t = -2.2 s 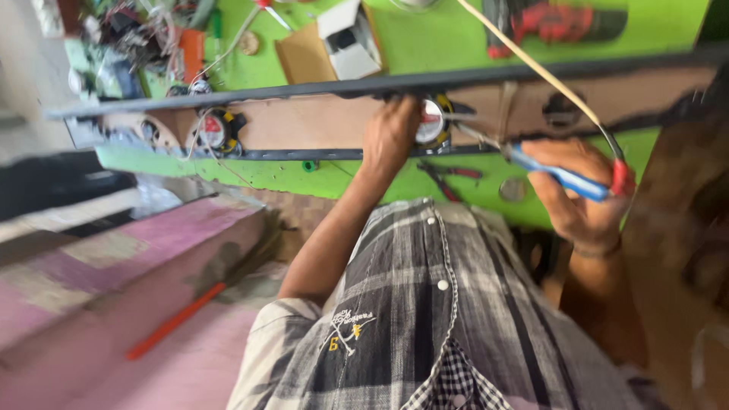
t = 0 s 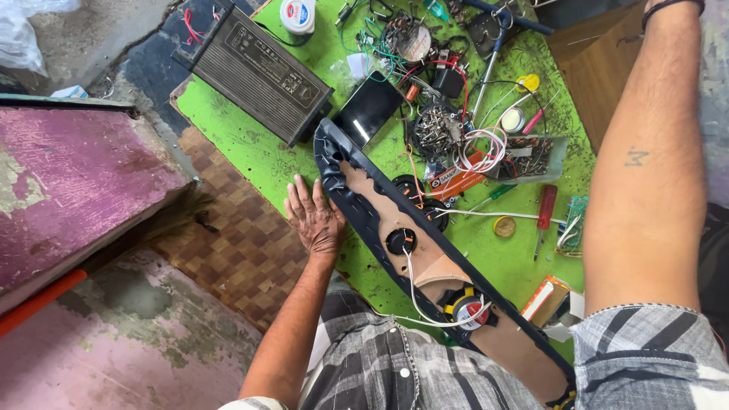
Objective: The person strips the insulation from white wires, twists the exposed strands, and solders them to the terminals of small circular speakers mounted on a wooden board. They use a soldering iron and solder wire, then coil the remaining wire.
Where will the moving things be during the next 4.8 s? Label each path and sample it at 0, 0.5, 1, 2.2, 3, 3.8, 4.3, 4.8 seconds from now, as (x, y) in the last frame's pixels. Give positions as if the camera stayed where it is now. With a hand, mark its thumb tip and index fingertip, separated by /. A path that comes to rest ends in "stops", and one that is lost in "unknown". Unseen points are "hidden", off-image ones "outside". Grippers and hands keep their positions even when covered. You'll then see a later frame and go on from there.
long white speaker wire: (424, 322) (424, 322) (424, 322) (498, 407) outside outside outside outside
left hand: (330, 191)/(313, 164) (329, 191)/(312, 164) (333, 187)/(312, 169) outside outside outside outside unknown

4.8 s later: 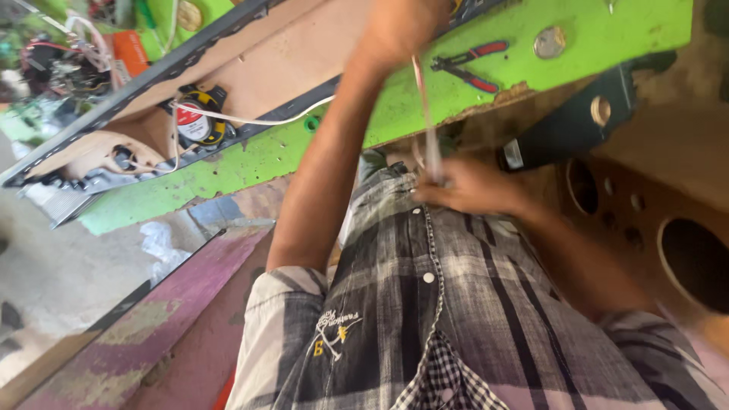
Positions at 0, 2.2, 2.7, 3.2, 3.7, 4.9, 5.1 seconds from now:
long white speaker wire: (426, 108) (391, 68) (454, 65) (427, 42) (378, 26) (396, 43) (423, 59)
right hand: (434, 181)/(436, 180) (411, 132)/(413, 127) (485, 96)/(483, 94) (439, 79)/(443, 78) (401, 143)/(406, 139) (403, 166)/(409, 161) (463, 56)/(462, 57)

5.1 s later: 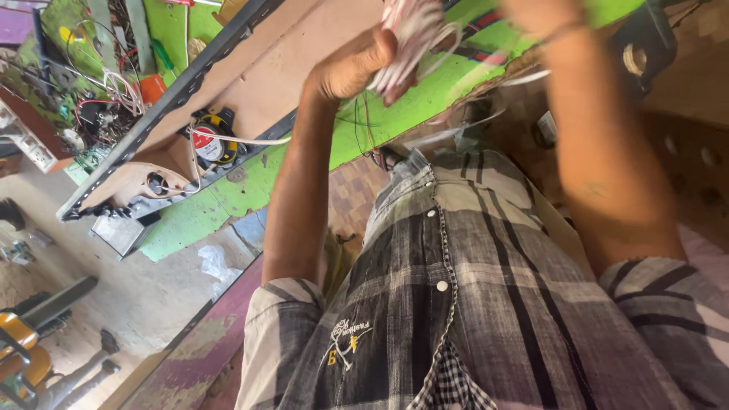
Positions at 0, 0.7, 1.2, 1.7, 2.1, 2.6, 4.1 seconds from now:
long wooden speaker board with black trim: (310, 55) (310, 55) (310, 55) (310, 55) (310, 55) (310, 55) (287, 34)
long white speaker wire: (410, 40) (385, 6) outside (417, 15) (367, 4) (333, 19) (327, 9)
left hand: (387, 38)/(402, 65) (415, 36)/(413, 26) (373, 27)/(396, 50) (419, 25)/(430, 42) (370, 19)/(389, 3) (317, 9)/(274, 16) (329, 25)/(286, 89)
right hand: (457, 29)/(458, 31) (424, 153)/(439, 146) outside/(440, 1) (405, 60)/(429, 35) outside outside outside

